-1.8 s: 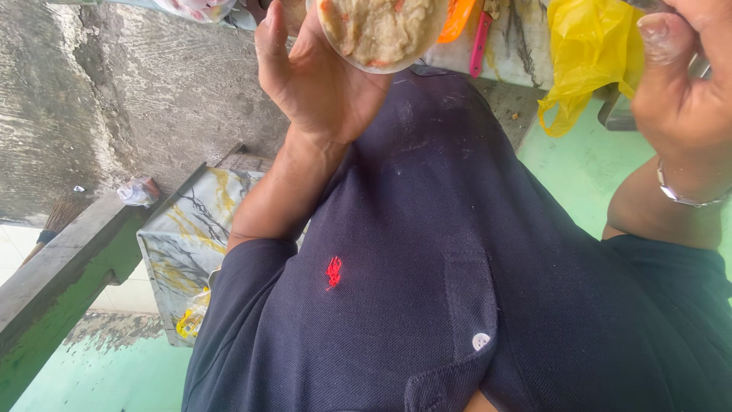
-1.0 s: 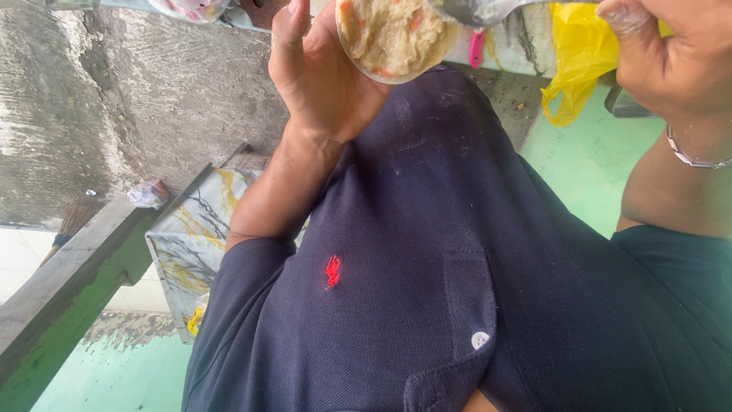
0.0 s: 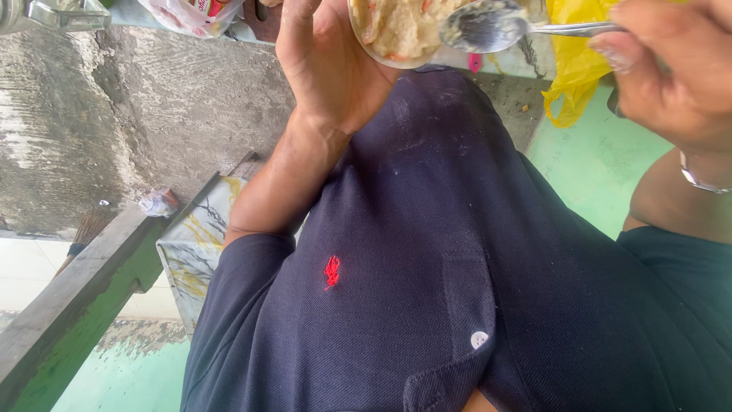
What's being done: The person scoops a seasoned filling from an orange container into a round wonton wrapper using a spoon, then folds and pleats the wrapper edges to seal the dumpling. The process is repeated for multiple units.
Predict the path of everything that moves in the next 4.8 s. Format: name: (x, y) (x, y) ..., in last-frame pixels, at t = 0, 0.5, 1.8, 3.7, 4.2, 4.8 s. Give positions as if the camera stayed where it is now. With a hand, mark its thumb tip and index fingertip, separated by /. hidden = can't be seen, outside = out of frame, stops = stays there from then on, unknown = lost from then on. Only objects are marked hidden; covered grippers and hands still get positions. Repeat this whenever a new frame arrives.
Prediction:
round wonton wrapper with filling: (400, 26) (392, 17) (393, 2) (398, 19) (440, 11) (450, 21)
metal spoon: (528, 27) (501, 28) (484, 29) outside hidden hidden
left hand: outside outside outside (315, 2)/outside (366, 9)/outside (366, 27)/outside
right hand: (587, 70)/(603, 44) (579, 49)/(603, 25) (550, 62)/(577, 43) (443, 27)/outside (447, 48)/(478, 8) (445, 66)/outside

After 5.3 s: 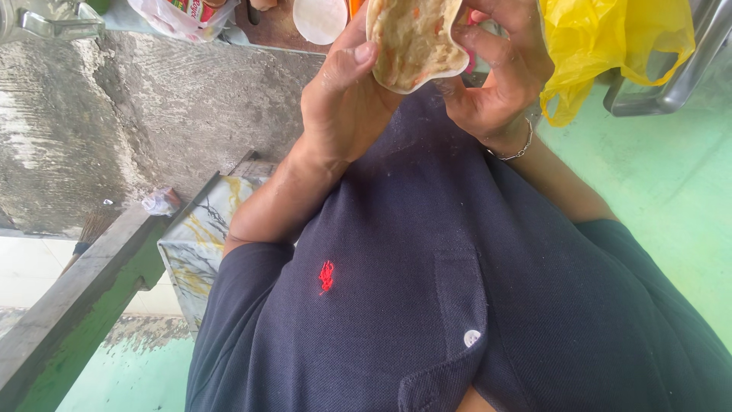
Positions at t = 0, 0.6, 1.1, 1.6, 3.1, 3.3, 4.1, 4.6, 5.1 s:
round wonton wrapper with filling: (415, 38) (419, 45) (418, 48) (405, 43) (412, 74) (411, 82) (403, 94) (405, 93) (409, 89)
left hand: (361, 48)/(410, 3) (388, 112)/(407, 8) (389, 110)/(409, 10) (361, 56)/(401, 13) (378, 58)/(419, 30) (378, 60)/(424, 33) (369, 67)/(425, 35) (373, 54)/(427, 42) (382, 61)/(423, 58)
right hand: (422, 60)/(460, 26) (432, 68)/(459, 45) (435, 72)/(462, 52) (464, 69)/(479, 29) (425, 94)/(446, 56) (430, 103)/(456, 51) (442, 98)/(447, 73) (457, 73)/(464, 80) (441, 92)/(468, 85)

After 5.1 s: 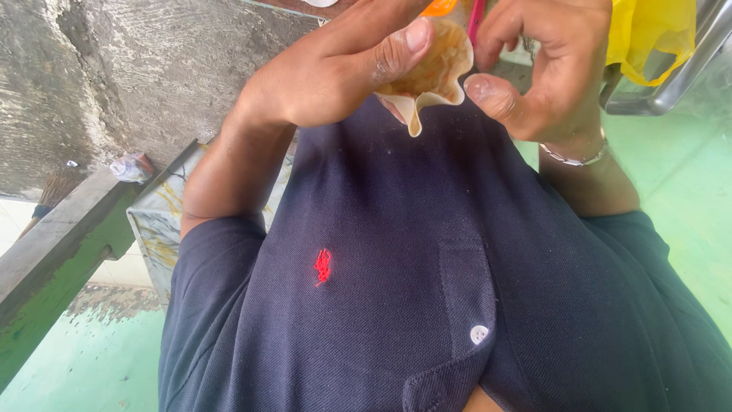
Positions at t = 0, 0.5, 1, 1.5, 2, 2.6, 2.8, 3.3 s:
round wonton wrapper with filling: (432, 66) (425, 43) (435, 48) (414, 48) (414, 60) (412, 69) (412, 70) (409, 63)
left hand: (415, 29)/(452, 33) outside/(437, 2) (410, 26)/outside outside/(422, 10) (373, 17)/(420, 4) (381, 28)/(426, 5) (387, 28)/(430, 26) (390, 8)/(421, 50)
right hand: (466, 74)/(493, 68) (491, 59)/(503, 71) (478, 31)/(479, 38) (476, 62)/(476, 30) (442, 105)/(463, 45) (432, 107)/(463, 65) (439, 94)/(460, 68) (442, 87)/(459, 64)

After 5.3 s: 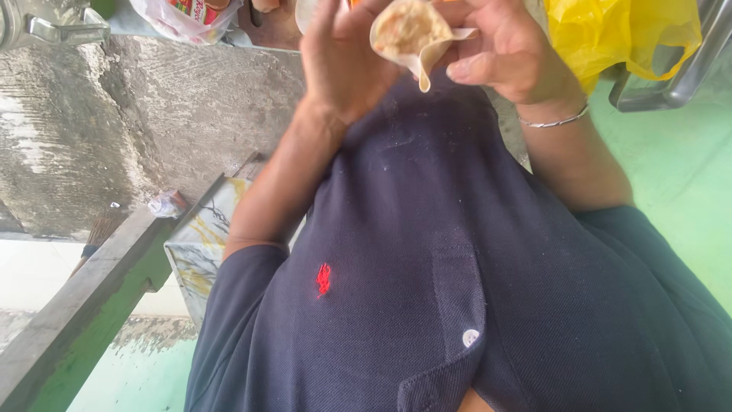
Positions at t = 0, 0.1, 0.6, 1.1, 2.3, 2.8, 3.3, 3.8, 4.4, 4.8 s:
round wonton wrapper with filling: (412, 34) (412, 45) (405, 35) (406, 53) (410, 62) (409, 59) (415, 63) (416, 64) (413, 65) (419, 65)
left hand: outside outside (329, 8)/(412, 0) (339, 28)/(415, 11) (345, 26)/(422, 21) (348, 29)/(420, 19) (363, 33)/(422, 36) (360, 32)/(423, 31) (360, 32)/(423, 28) (360, 30)/(430, 27)
right hand: (453, 69)/(412, 11) (442, 82)/(420, 7) (450, 55)/(472, 24) (445, 56)/(471, 38) (454, 50)/(467, 42) (483, 39)/(489, 24) (480, 45)/(483, 50) (486, 59)/(501, 36) (446, 68)/(463, 58) (441, 90)/(482, 43)

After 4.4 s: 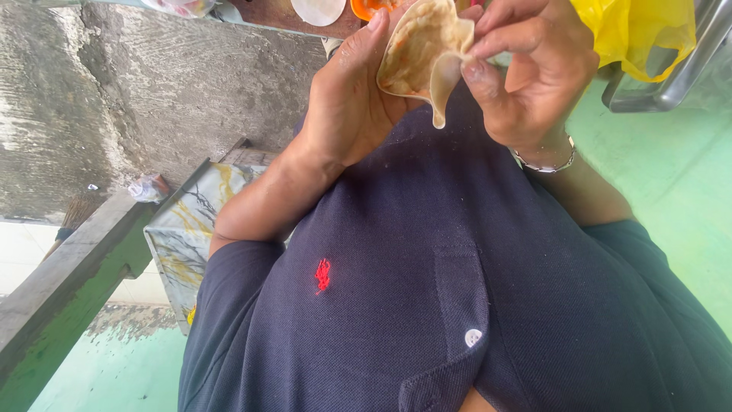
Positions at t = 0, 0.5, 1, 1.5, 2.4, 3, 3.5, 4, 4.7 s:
left hand: (370, 14)/(435, 13) (371, 11)/(443, 13) (374, 11)/(448, 16) (376, 7)/(452, 18) (378, 11)/(436, 12) (380, 14)/(443, 11) (384, 41)/(418, 21) (353, 23)/(401, 20) (355, 33)/(406, 22)
right hand: (461, 57)/(477, 47) (453, 81)/(499, 33) (446, 78)/(475, 50) (460, 64)/(482, 54) (468, 74)/(466, 72) (491, 78)/(491, 85) (492, 45)/(480, 43) (496, 63)/(488, 57) (455, 75)/(471, 47)

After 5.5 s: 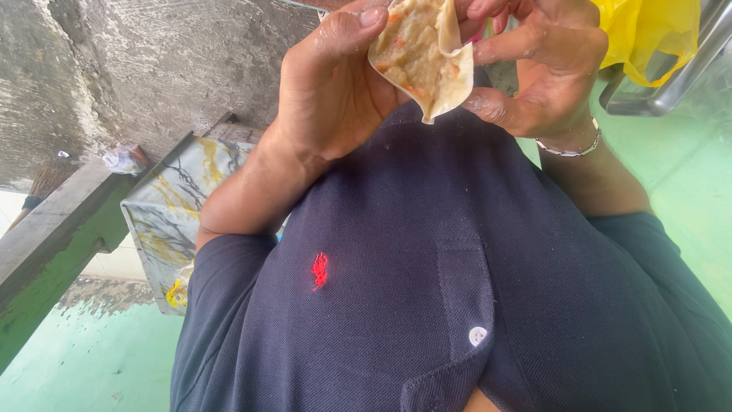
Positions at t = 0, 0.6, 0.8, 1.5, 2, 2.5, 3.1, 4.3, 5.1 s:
round wonton wrapper with filling: (422, 53) (422, 55) (420, 56) (429, 54) (430, 55) (429, 44) (436, 32) (426, 17) (424, 22)
left hand: (365, 12)/(428, 13) (380, 18)/(438, 15) (381, 14)/(435, 22) outside/(447, 9) (376, 1)/(449, 12) outside/(438, 10) outside (353, 6)/outside (360, 11)/(410, 0)
right hand: (466, 99)/(476, 55) (459, 105)/(466, 61) (454, 93)/(464, 63) (471, 65)/(498, 57) (473, 74)/(521, 63) (476, 52)/(492, 37) (463, 94)/(511, 47) (445, 54)/(472, 27) (464, 36)/(480, 17)

